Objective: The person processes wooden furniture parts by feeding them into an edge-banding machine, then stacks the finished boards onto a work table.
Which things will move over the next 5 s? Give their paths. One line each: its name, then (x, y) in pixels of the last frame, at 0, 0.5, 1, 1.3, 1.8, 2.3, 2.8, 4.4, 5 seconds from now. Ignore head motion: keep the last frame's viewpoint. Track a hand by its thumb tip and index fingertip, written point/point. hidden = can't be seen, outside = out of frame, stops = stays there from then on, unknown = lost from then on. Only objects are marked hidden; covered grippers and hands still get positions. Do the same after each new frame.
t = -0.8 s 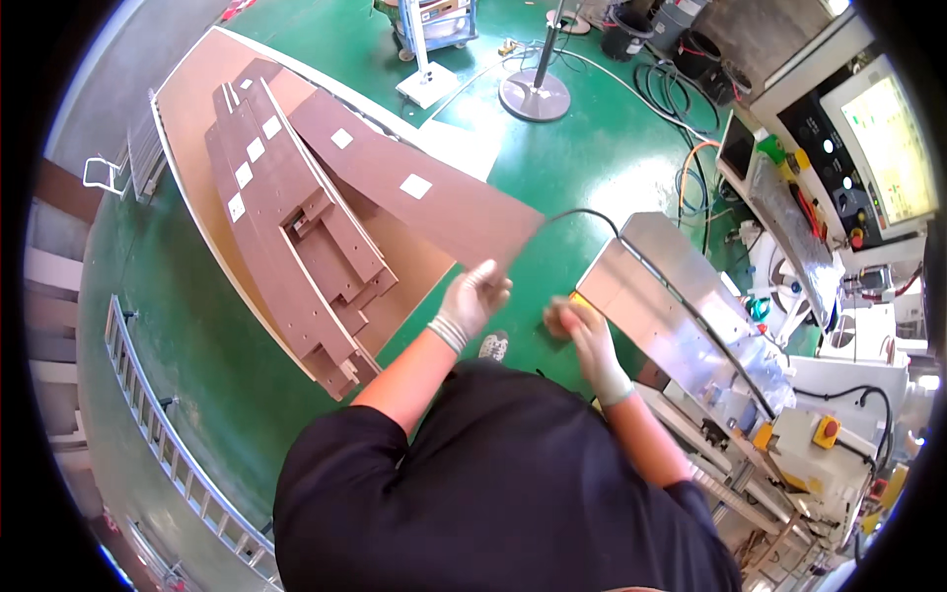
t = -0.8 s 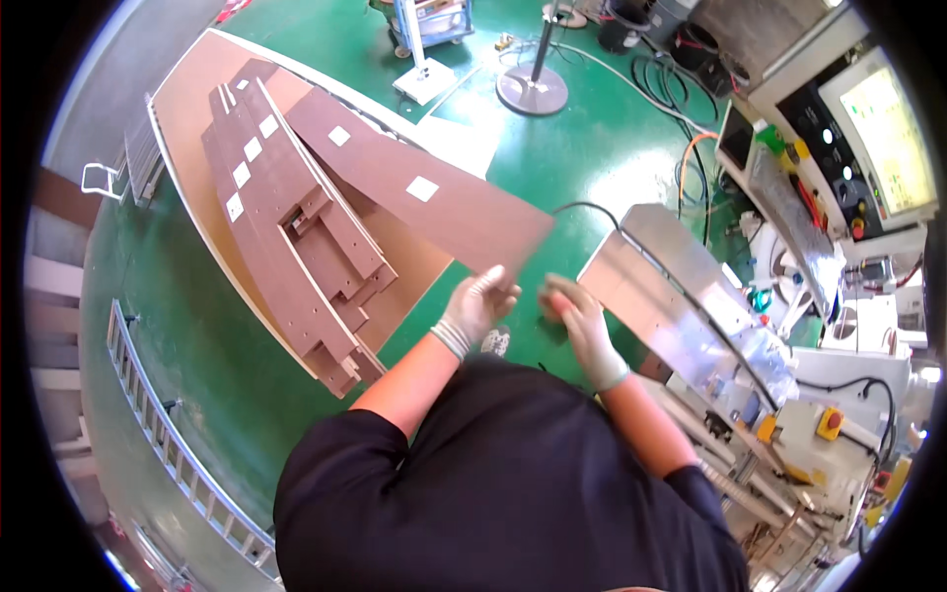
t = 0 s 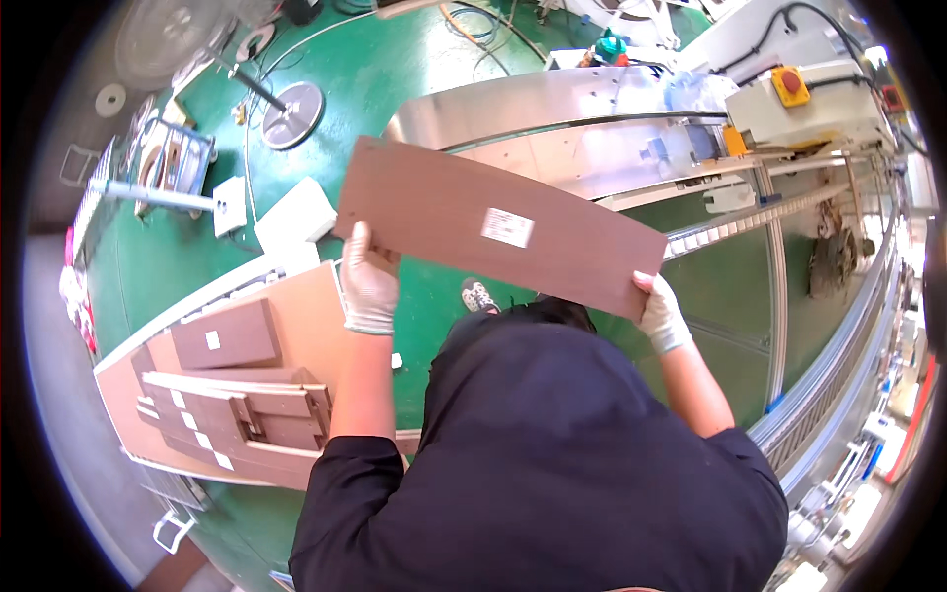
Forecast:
brown wooden board with white label: (500, 226) (627, 258) (665, 231) (684, 225) (725, 214) (757, 207) (813, 214) hidden hidden
brown wooden board with white label: (222, 337) (222, 337) (222, 337) (222, 337) (222, 337) hidden hidden (231, 341) (242, 328)
left hand: (357, 225)/(371, 208) (533, 148)/(545, 150) (566, 209)/(568, 165) (551, 212)/(562, 168) (539, 206)/(554, 167) (528, 202)/(544, 162) (543, 195)/(547, 157) (300, 364)/(299, 355) (309, 318)/(316, 316)
right hand: (638, 274)/(624, 255) (681, 361)/(665, 349) (703, 333)/(687, 328) (723, 323)/(706, 320) (757, 298)/(744, 293) (782, 279)/(776, 273) (760, 243)/(761, 240) (628, 223)/(631, 218) (532, 242)/(527, 238)

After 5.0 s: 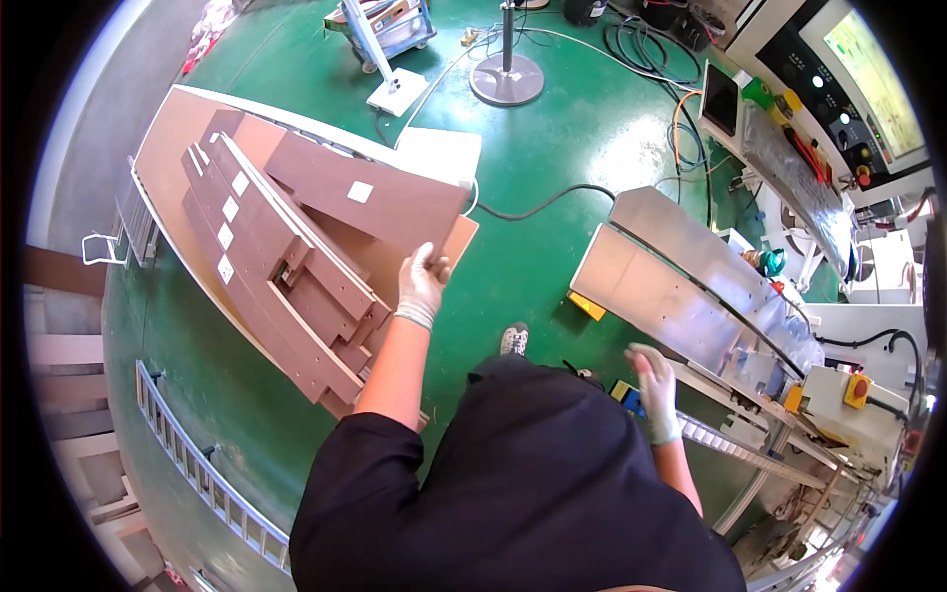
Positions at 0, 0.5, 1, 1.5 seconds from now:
brown wooden board with white label: (364, 192) (505, 274) (700, 389) (690, 426)
left hand: (427, 245)/(432, 248) (494, 298)/(510, 294) (669, 297)/(672, 289) (707, 359)/(719, 345)
right hand: (638, 357)/(635, 351) (584, 321)/(574, 304) (660, 486)/(657, 473) (636, 521)/(632, 502)

